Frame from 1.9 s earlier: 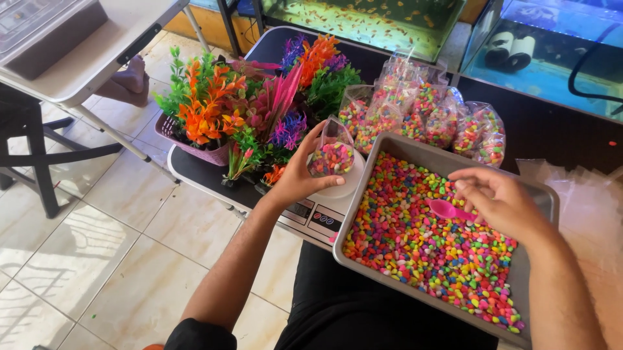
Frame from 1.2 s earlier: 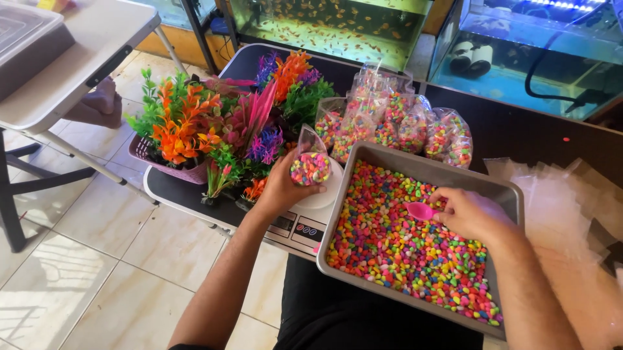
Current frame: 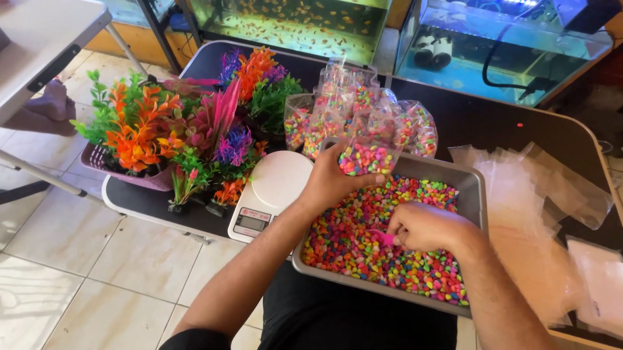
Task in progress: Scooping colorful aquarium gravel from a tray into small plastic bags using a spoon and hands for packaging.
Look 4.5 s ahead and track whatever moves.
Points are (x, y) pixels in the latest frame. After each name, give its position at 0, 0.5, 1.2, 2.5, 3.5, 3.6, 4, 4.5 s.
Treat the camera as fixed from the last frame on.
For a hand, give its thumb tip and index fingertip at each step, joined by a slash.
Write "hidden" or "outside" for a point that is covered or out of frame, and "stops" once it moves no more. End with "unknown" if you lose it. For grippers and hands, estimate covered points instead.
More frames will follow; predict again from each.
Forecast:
small clear plastic bag of colorful gravel: (367, 156) (364, 153) (378, 174) (365, 157) (365, 149) (365, 149) (372, 161) (371, 163)
pink plastic spoon: (387, 238) (373, 226) (416, 147) (450, 121) (429, 143) (426, 147) (469, 144) (476, 149)
left hand: (389, 182)/(367, 147) (390, 179)/(364, 147) (389, 204)/(383, 165) (381, 180)/(369, 157) (376, 187)/(372, 151) (374, 185)/(368, 153) (378, 197)/(377, 166) (381, 198)/(382, 152)
right hand: (395, 239)/(394, 246) (381, 216)/(374, 228) (416, 150)/(415, 146) (460, 125)/(446, 143) (371, 164)/(415, 161) (373, 169)/(417, 164) (403, 138)/(449, 159) (404, 145)/(450, 162)

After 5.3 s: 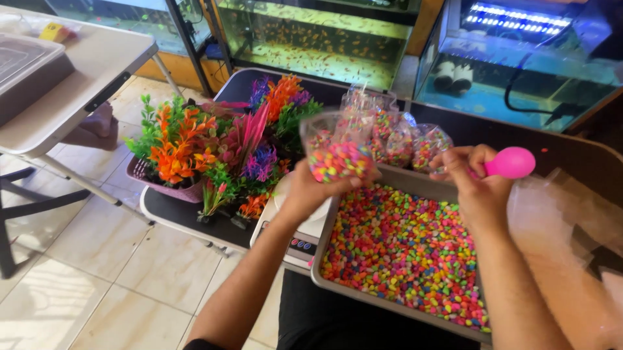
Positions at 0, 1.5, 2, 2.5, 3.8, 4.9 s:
small clear plastic bag of colorful gravel: (337, 153) (306, 177) (308, 180) (308, 185) (300, 183) (392, 155)
pink plastic spoon: (497, 166) (448, 173) (447, 174) (421, 176) (404, 183) (449, 166)
left hand: (355, 186)/(350, 158) (320, 194)/(310, 159) (313, 200)/(289, 143) (308, 208)/(282, 145) (294, 176)/(299, 180) (397, 195)/(386, 142)
right hand: (449, 155)/(477, 176) (416, 167)/(417, 182) (418, 168)/(420, 182) (402, 191)/(412, 184) (383, 189)/(407, 203) (388, 175)/(433, 186)

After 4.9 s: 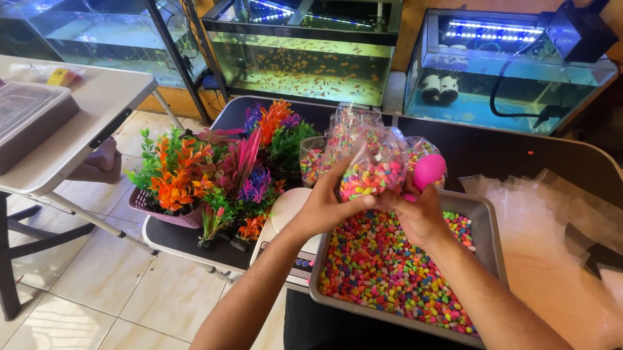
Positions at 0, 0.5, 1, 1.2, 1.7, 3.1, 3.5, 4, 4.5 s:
small clear plastic bag of colorful gravel: (373, 170) (365, 188) (356, 192) (362, 200) (373, 211) (351, 185) (376, 206) (373, 207) (368, 207)
pink plastic spoon: (425, 177) (417, 177) (412, 183) (408, 186) (449, 168) (406, 222) (425, 172) (393, 184) (411, 175)
left hand: (380, 207)/(367, 158) (331, 165)/(334, 162) (378, 231)/(365, 175) (378, 233)/(371, 195) (379, 242)/(375, 217) (369, 203)/(357, 190) (384, 234)/(381, 212) (380, 234)/(379, 211) (377, 230)/(378, 207)
right hand: (370, 190)/(413, 196) (370, 203)/(411, 201) (366, 210)/(406, 205) (381, 203)/(387, 199) (411, 175)/(431, 190) (417, 217)/(408, 227) (432, 177)/(427, 170) (400, 186)/(396, 179) (418, 179)/(414, 174)

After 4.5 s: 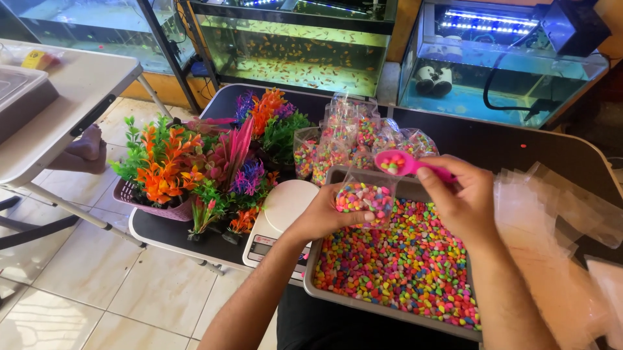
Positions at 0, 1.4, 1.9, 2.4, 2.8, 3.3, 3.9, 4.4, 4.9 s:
small clear plastic bag of colorful gravel: (365, 198) (294, 184) (296, 185) (298, 189) (302, 196) (297, 189) (289, 184) (355, 177) (350, 178)
pink plastic spoon: (410, 166) (396, 222) (397, 222) (398, 222) (390, 217) (392, 217) (364, 190) (381, 234) (395, 240)
left hand: (374, 222)/(375, 199) (305, 194)/(302, 177) (310, 199)/(291, 164) (308, 199)/(305, 182) (308, 198)/(303, 177) (316, 210)/(298, 169) (311, 198)/(294, 178) (375, 196)/(357, 170) (371, 195)/(354, 171)
right hand: (417, 170)/(413, 165) (401, 219)/(395, 222) (402, 218)/(397, 220) (402, 218)/(397, 217) (403, 219)/(390, 215) (403, 218)/(393, 216) (371, 198)/(368, 193) (385, 233)/(381, 235) (398, 234)/(395, 237)

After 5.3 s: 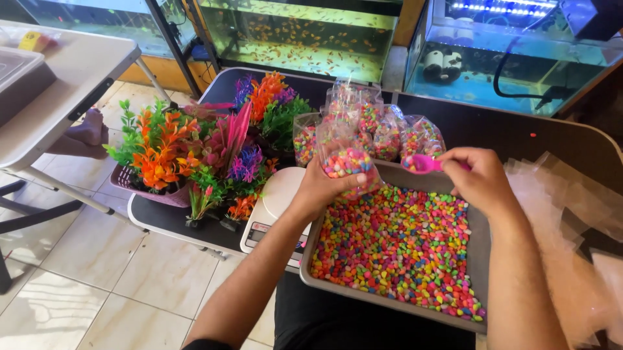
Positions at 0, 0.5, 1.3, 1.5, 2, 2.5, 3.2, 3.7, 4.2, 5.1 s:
small clear plastic bag of colorful gravel: (348, 161) (365, 174) (371, 184) (371, 185) (349, 171) (287, 166) (289, 168) (289, 177) stops
pink plastic spoon: (432, 164) (441, 153) (401, 160) (402, 160) (426, 151) (398, 219) (401, 218) stops
left hand: (363, 179)/(347, 147) (378, 196)/(368, 174) (387, 206)/(371, 158) (384, 207)/(371, 158) (360, 189)/(352, 170) (302, 183)/(292, 166) (302, 183)/(276, 145) (302, 193)/(296, 169) (301, 187)/(296, 165) (303, 201)/(296, 174)
right hand: (443, 162)/(432, 166) (455, 156)/(445, 151) (408, 162)/(400, 154) (411, 162)/(404, 154) (435, 155)/(432, 149) (405, 214)/(402, 219) stops

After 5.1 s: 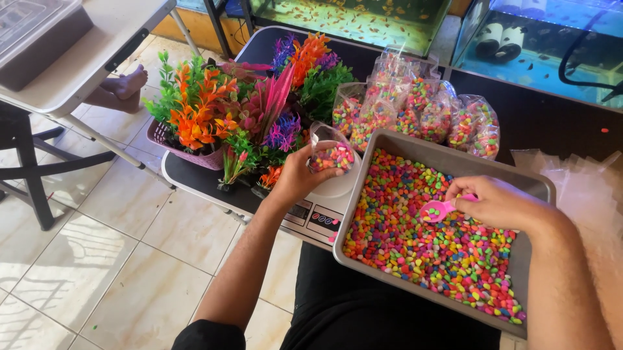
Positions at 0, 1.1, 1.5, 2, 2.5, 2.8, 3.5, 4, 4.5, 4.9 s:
small clear plastic bag of colorful gravel: (331, 153) (328, 148) (329, 150) (332, 152) (338, 162) (336, 163) (336, 163) (329, 151) (370, 140) (491, 122)
left hand: (341, 175)/(336, 147) (336, 161)/(317, 118) (334, 168)/(314, 124) (344, 178)/(323, 120) (349, 183)/(331, 125) (335, 183)/(311, 118) (328, 192)/(312, 126) (343, 177)/(327, 147) (384, 184)/(364, 138) (495, 145)/(474, 126)
right hand: (455, 201)/(447, 209) (455, 201)/(449, 209) (454, 202)/(450, 210) (456, 202)/(449, 210) (453, 202)/(449, 212) (454, 202)/(450, 212) (454, 202)/(451, 212) (452, 203)/(451, 213) (426, 193)/(429, 151) (473, 157)/(485, 130)

